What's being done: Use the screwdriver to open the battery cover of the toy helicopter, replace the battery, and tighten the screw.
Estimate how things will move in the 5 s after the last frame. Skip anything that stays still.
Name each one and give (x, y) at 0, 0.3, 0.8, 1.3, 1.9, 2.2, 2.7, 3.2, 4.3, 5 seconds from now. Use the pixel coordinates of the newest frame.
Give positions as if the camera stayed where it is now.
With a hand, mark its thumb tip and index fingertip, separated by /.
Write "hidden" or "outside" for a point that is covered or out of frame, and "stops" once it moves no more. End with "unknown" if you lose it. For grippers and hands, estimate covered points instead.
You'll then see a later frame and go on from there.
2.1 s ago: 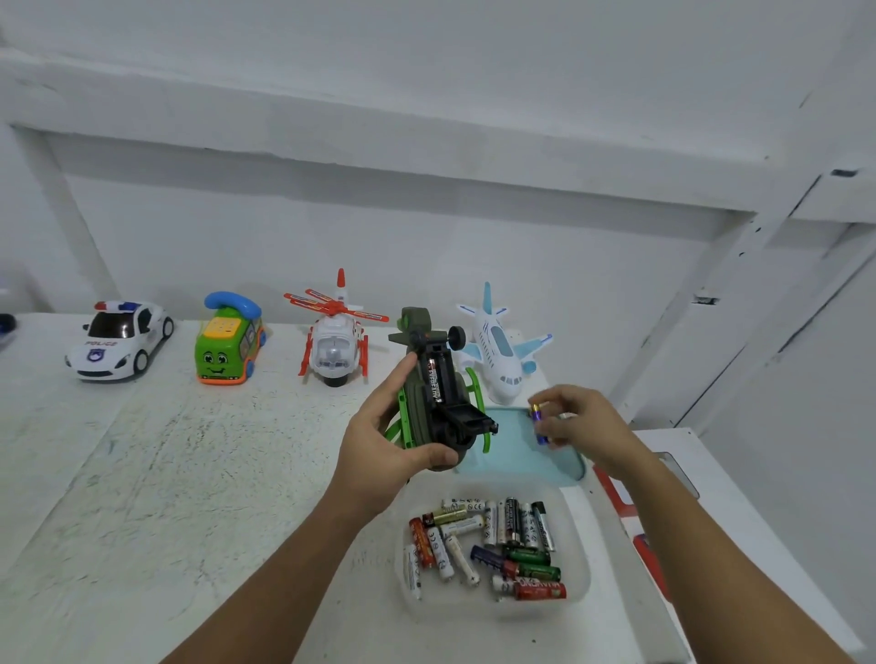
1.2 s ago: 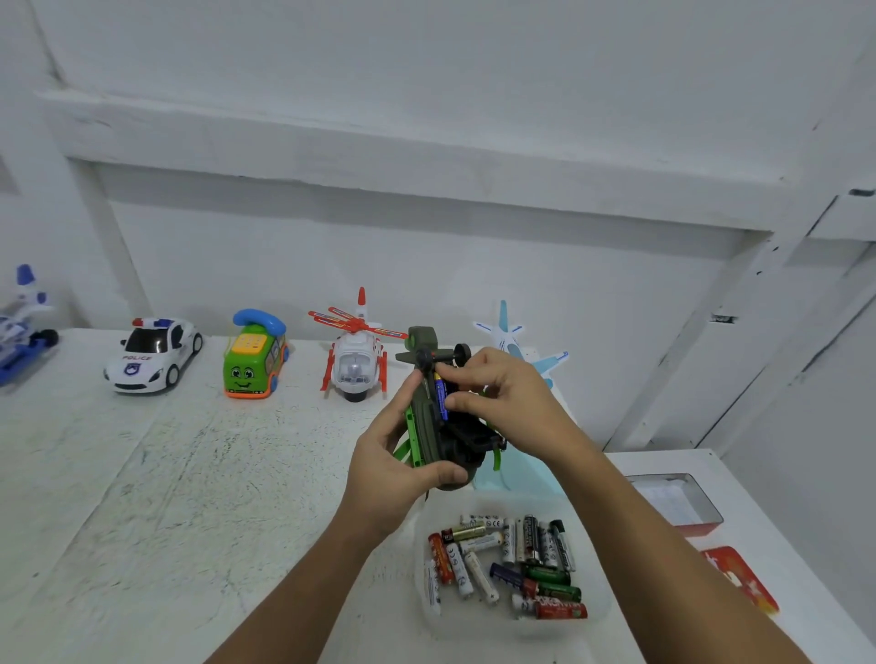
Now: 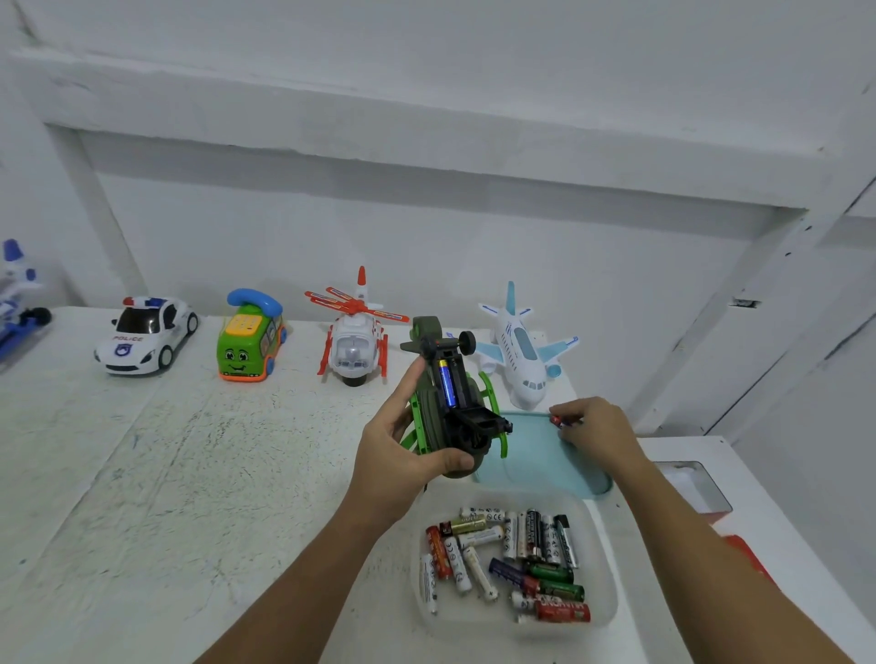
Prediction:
green toy helicopter: (450, 404) (447, 406) (421, 402) (384, 402) (341, 429) (308, 418) (290, 424) (297, 424) (311, 433) (319, 438)
blue battery: (448, 383) (444, 384) (417, 380) (382, 383) (340, 402) (303, 393) hidden hidden hidden hidden
red battery: (558, 420) (545, 404) (437, 377) (398, 385) (358, 405) (316, 392) hidden hidden hidden hidden
red-handled screwdriver: hidden hidden (407, 486) (407, 486) (407, 486) (407, 486) (407, 486) (407, 486) (418, 394) (381, 343)
left hand: (465, 463)/(428, 364) (462, 465)/(424, 366) (440, 466)/(398, 360) (404, 475)/(367, 358) (356, 495)/(324, 382) (325, 486)/(294, 378) (310, 497)/(276, 388) (316, 493)/(281, 385) (326, 506)/(306, 413) (336, 508)/(304, 415)
right hand: (569, 429)/(554, 419) (544, 410)/(538, 386) (444, 386)/(459, 383) (393, 385)/(415, 399) (347, 408)/(367, 403) (350, 421)/(335, 408) (313, 391)/(312, 388) (317, 392)/(319, 387) (414, 390)/(425, 355) (394, 328)/(432, 294)

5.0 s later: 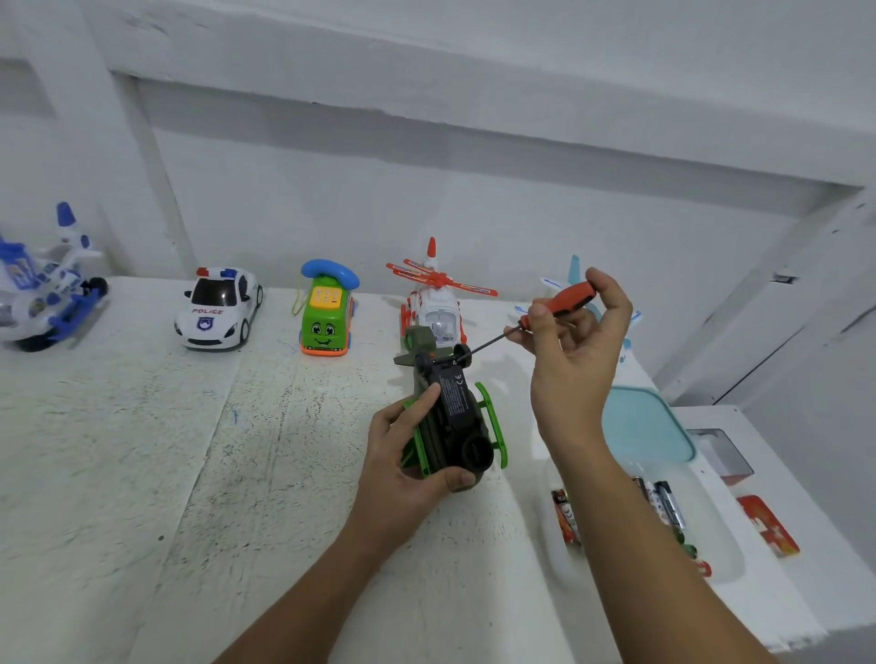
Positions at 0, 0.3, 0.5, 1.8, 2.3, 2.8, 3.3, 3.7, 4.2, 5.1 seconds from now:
green toy helicopter: (449, 412) (449, 411) (449, 410) (449, 412) (449, 413) (449, 415) (448, 412) (449, 401) (388, 383) (355, 398)
red-handled screwdriver: (534, 318) (531, 315) (522, 318) (504, 328) (635, 402) (651, 485) (627, 495) stops
left hand: (468, 479)/(437, 390) (469, 478)/(440, 388) (469, 478)/(438, 388) (470, 480)/(437, 390) (469, 480)/(439, 393) (475, 481)/(447, 388) (469, 478)/(446, 388) (476, 449)/(447, 378) (396, 410)/(363, 349) (331, 455)/(324, 402)
right hand: (540, 303)/(585, 269) (534, 307)/(579, 269) (516, 317)/(566, 272) (480, 321)/(508, 258) (637, 376)/(658, 345) (628, 477)/(665, 471) (632, 495)/(639, 468) (583, 449)/(586, 432) (432, 394)/(430, 405) (378, 446)/(385, 395)

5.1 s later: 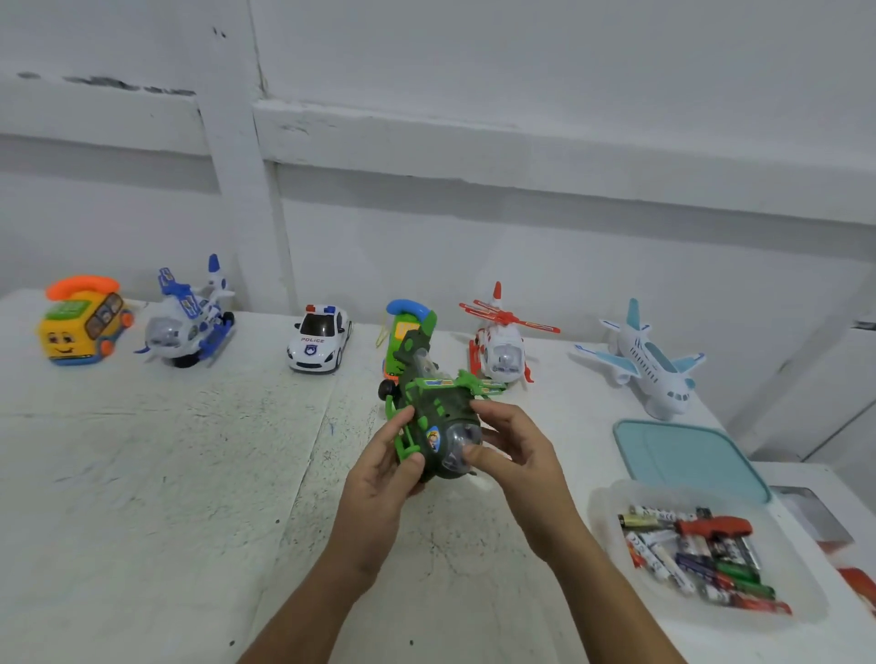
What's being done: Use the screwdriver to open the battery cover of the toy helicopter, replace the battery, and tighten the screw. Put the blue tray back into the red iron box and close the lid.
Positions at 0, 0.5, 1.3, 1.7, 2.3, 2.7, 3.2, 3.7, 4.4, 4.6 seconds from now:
green toy helicopter: (438, 413) (466, 439) stops
light blue plastic lid: (688, 460) (688, 460) (688, 460) (688, 460) (688, 460) (688, 460) (693, 462) (701, 435) (709, 530) (709, 535)
left hand: (421, 457)/(417, 412) (444, 497)/(438, 442) (452, 484)/(442, 431) (455, 480)/(458, 445) (572, 463)/(575, 444) (664, 476)/(623, 434) (657, 488)/(621, 436) (630, 441)/(639, 410) (637, 541)/(633, 501) (624, 548)/(627, 506)
right hand: (463, 450)/(468, 408) (470, 485)/(479, 436) (473, 482)/(481, 432) (484, 481)/(478, 430) (624, 465)/(608, 439) (725, 466)/(715, 448) (749, 490)/(759, 478) (775, 477)/(789, 448) (810, 563)/(809, 554) (810, 576)/(811, 563)

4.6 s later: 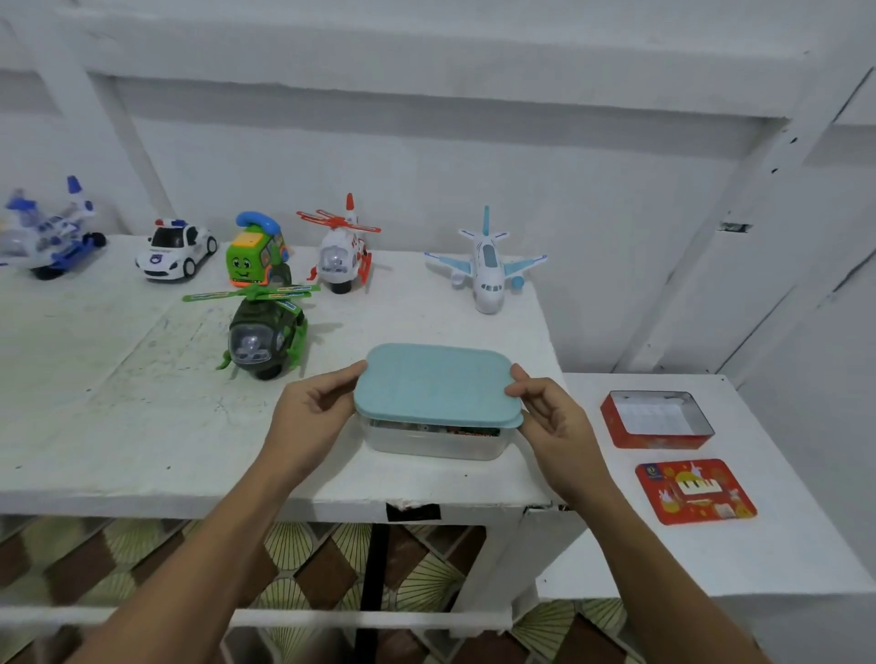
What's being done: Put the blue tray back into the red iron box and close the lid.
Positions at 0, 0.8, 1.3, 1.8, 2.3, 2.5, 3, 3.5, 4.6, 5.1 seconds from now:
light blue plastic lid: (439, 385) (438, 390) (438, 391) (438, 391) (437, 391) (436, 392) (470, 396) (808, 442) (682, 391) (664, 405)
clear plastic tray of batteries: (437, 431) (437, 431) (437, 431) (436, 435) (436, 431) (436, 432) (467, 439) (781, 486) (676, 415) (658, 428)
left hand: (355, 394)/(363, 361) (368, 410)/(361, 370) (381, 420)/(376, 367) (376, 424)/(397, 348) (373, 422)/(396, 349) (375, 420)/(388, 349) (416, 429)/(407, 354) (758, 480)/(725, 379) (676, 411)/(647, 376) (650, 419)/(624, 391)
right hand: (508, 410)/(502, 397) (499, 426)/(502, 407) (498, 423)/(501, 375) (494, 407)/(496, 359) (500, 408)/(492, 367) (497, 406)/(494, 360) (542, 398)/(530, 374) outside (708, 404)/(702, 378) (692, 413)/(683, 389)

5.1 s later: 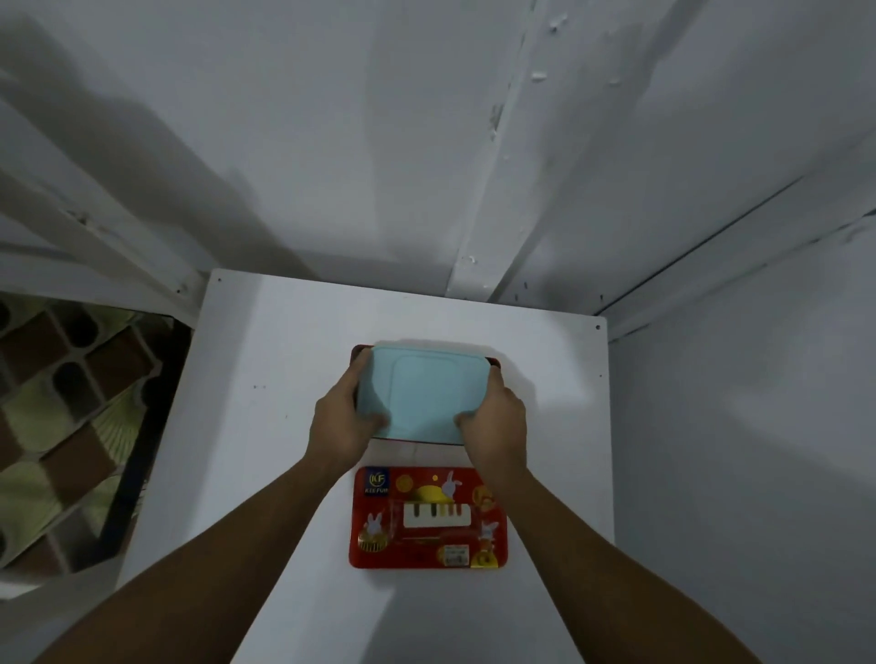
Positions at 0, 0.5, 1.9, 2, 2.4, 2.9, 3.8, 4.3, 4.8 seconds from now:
red tin lid with rabbit pattern: (428, 518) (428, 518) (427, 516) (423, 519) (417, 467) (420, 394) stops
left hand: (385, 418)/(367, 356) (378, 414)/(362, 351) (382, 576)/(377, 470) (377, 575)/(373, 467) (357, 532)/(359, 406) (369, 440)/(378, 342) (375, 375)/(354, 341) (359, 377)/(353, 356) (355, 380)/(352, 367)
right hand: (467, 414)/(480, 365) (469, 409)/(492, 371) (460, 572)/(467, 475) (459, 573)/(464, 478) (459, 531)/(471, 422) (455, 447)/(469, 356) (485, 382)/(498, 359) stops

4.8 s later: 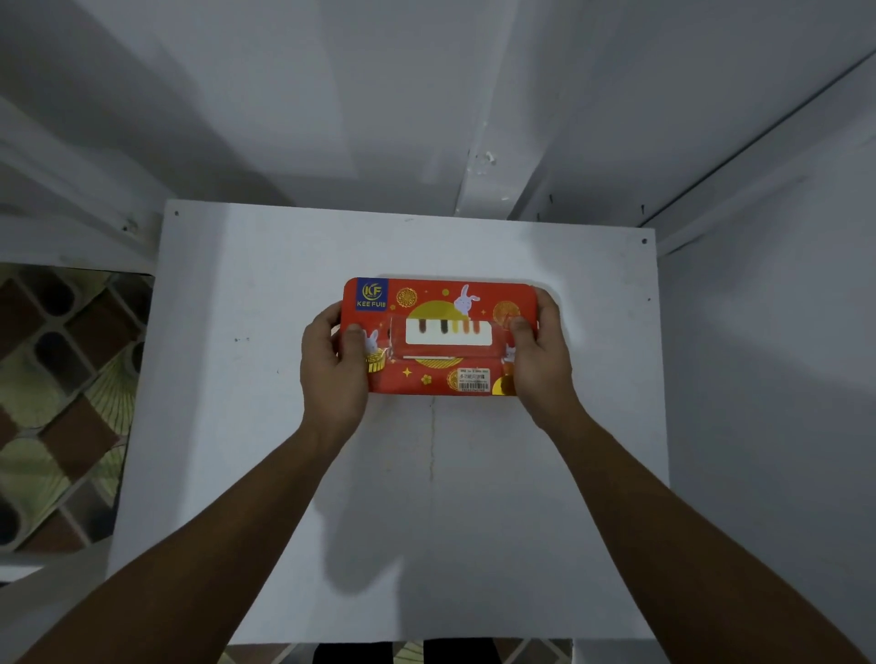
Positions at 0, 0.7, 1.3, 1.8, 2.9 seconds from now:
left hand: (353, 322)/(349, 307) (350, 332)/(340, 308) (358, 275)/(357, 277) (371, 289)/(366, 272) (377, 352)/(348, 306)
right hand: (518, 311)/(525, 290) (516, 322)/(531, 291) (533, 281)/(517, 285) (524, 289)/(515, 282) (506, 347)/(528, 299)

